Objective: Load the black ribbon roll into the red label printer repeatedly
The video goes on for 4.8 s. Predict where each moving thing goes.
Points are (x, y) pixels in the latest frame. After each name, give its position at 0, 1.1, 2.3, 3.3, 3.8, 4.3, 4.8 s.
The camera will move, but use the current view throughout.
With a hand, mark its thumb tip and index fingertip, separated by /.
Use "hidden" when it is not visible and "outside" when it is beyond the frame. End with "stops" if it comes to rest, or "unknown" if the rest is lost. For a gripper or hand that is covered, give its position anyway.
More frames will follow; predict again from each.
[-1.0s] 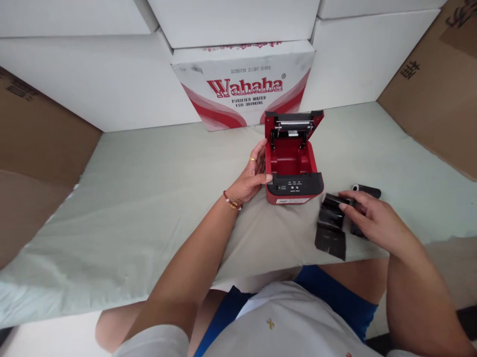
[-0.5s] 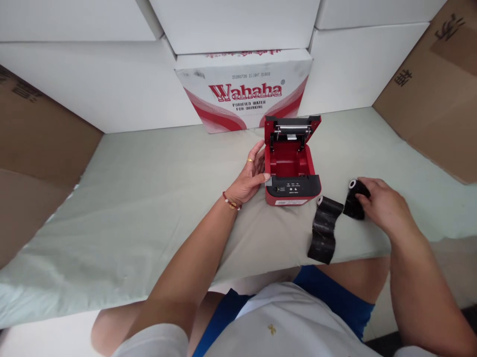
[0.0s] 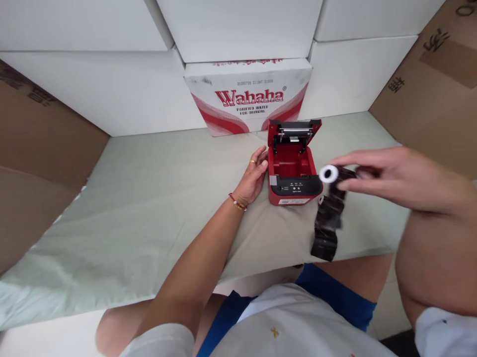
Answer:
red and black label printer: (293, 171) (300, 163) (299, 165) (298, 164) (297, 169) (294, 167) (295, 171)
black ribbon roll: (337, 184) (293, 185) (293, 185) (293, 185) (293, 185) (293, 185) (291, 177)
left hand: (267, 162)/(268, 147) (307, 197)/(305, 184) (307, 204)/(317, 191) (298, 195)/(310, 185) (275, 183)/(260, 142) (276, 182)/(264, 146) (275, 182)/(268, 149)
right hand: (340, 183)/(336, 164) (320, 116)/(306, 115) (321, 162)/(304, 146) (307, 179)/(294, 170) (316, 187)/(304, 192) (306, 196)/(303, 198) (294, 170)/(290, 167)

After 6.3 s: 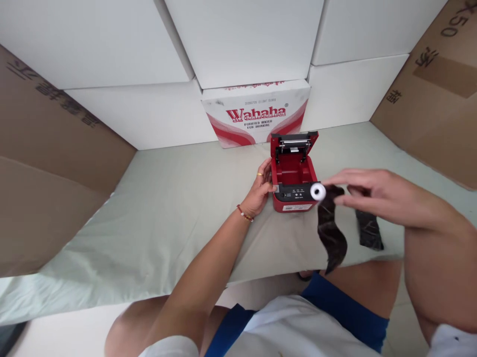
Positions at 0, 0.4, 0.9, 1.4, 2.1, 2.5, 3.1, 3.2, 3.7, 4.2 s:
black ribbon roll: (329, 210) (295, 178) (292, 177) (293, 181) (292, 192) stops
left hand: (277, 186)/(273, 158) (278, 187)/(273, 159) (277, 187)/(273, 159) (275, 182)/(270, 159) (292, 208)/(302, 195) (295, 211)/(305, 196) (275, 188)/(278, 172) (274, 187)/(279, 176) (274, 189)/(262, 163) (274, 191)/(261, 161)
right hand: (334, 201)/(318, 189) (300, 169)/(294, 164) (291, 168)/(287, 166) (311, 209)/(300, 196) (318, 128)/(311, 116) (307, 178)/(296, 167) (311, 186)/(298, 177) (310, 185)/(297, 177) (310, 191)/(301, 175) (313, 196)/(308, 203)

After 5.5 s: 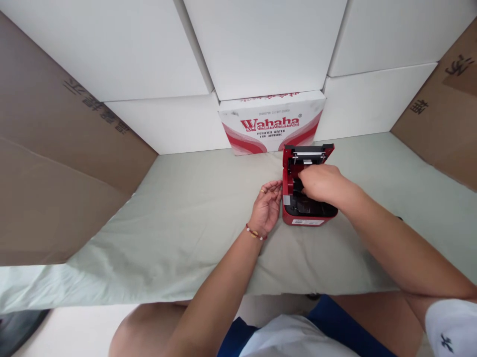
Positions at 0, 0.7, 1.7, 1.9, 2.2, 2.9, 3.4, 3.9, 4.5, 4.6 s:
black ribbon roll: (303, 190) (375, 201) (353, 242) stops
black ribbon roll: (394, 227) (394, 227) (385, 220) (382, 218) (313, 189) (301, 193) (312, 196) stops
left hand: (279, 192)/(274, 183) (270, 180)/(270, 196) (274, 201)/(269, 195) (276, 202)/(269, 199) (293, 215)/(300, 211) (309, 223)/(316, 214) (312, 221)/(321, 215) (310, 221)/(319, 216) (283, 200)/(274, 180) (285, 200)/(275, 177)
right hand: (306, 188)/(303, 185) (385, 189)/(392, 182) unknown

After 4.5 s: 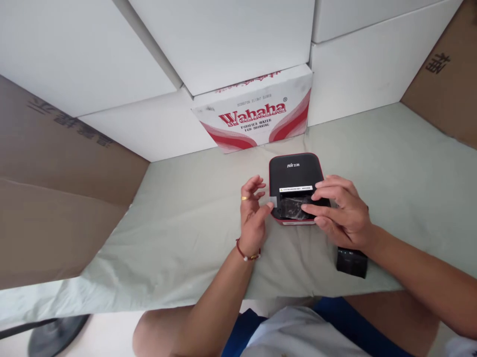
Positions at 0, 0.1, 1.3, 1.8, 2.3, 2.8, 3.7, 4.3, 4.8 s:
black ribbon roll: (352, 261) (352, 261) (352, 261) (352, 261) (346, 241) (297, 190) (296, 205) stops
black ribbon roll: (296, 207) (296, 207) (296, 190) (404, 217) (394, 213) stops
left hand: (270, 203)/(260, 181) (273, 202)/(261, 176) (277, 199)/(271, 175) (277, 198)/(271, 176) (276, 197)/(271, 177) (276, 209)/(270, 190) (298, 223)/(307, 213) (276, 212)/(273, 194) (274, 196)/(262, 171)
right hand: (316, 219)/(303, 213) (317, 221)/(304, 213) (287, 182)/(291, 180) (392, 200)/(399, 190) (351, 225)/(337, 206) (303, 177)/(300, 175) (312, 182)/(300, 184) (313, 202)/(301, 196) (309, 229)/(298, 223)

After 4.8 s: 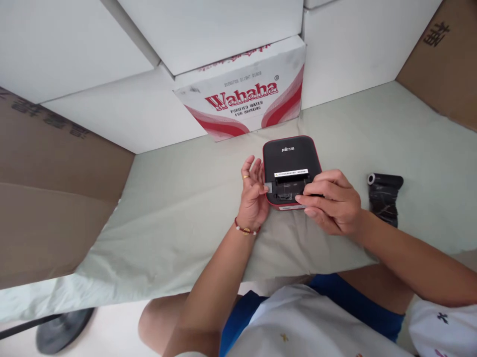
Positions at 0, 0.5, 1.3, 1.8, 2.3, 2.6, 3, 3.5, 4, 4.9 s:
black ribbon roll: (288, 189) (287, 175) (306, 204) (328, 238) stops
black ribbon roll: (384, 191) (384, 191) (384, 191) (386, 196) (329, 203) (289, 173) (285, 175) (284, 183) stops
left hand: (267, 182)/(254, 157) (270, 184)/(263, 167) (266, 179)/(263, 168) (265, 181)/(262, 171) (266, 182)/(262, 172) (262, 179)/(260, 173) (288, 207)/(293, 193) (294, 208)/(302, 198) (288, 206)/(295, 192) (268, 180)/(253, 157)
right hand: (304, 211)/(293, 206) (292, 161)/(294, 165) unknown

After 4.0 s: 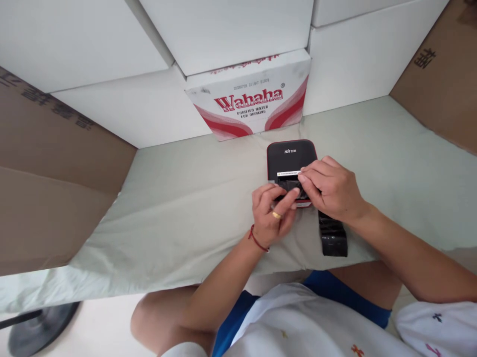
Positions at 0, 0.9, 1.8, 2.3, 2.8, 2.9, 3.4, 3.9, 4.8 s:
black ribbon roll: (333, 235) (333, 235) (333, 235) (333, 235) (337, 208) (318, 192) (291, 171) (290, 184) (290, 184)
black ribbon roll: (291, 186) (291, 186) (307, 171) (349, 186) (348, 176) stops
left hand: (289, 204)/(297, 190) (270, 180)/(257, 158) (269, 183)/(263, 167) (269, 186)/(263, 169) (264, 182)/(263, 172) (263, 182)/(263, 172) (291, 204)/(286, 188) (290, 207)/(299, 203) (264, 184)/(268, 167)
right hand: (301, 177)/(297, 185) (301, 211)/(295, 210) (318, 158)/(314, 153) (342, 170)/(336, 164) (340, 195)/(329, 177) (316, 176)/(306, 162) (293, 162)/(287, 156) (306, 125)/(303, 107) (312, 178)/(300, 179)

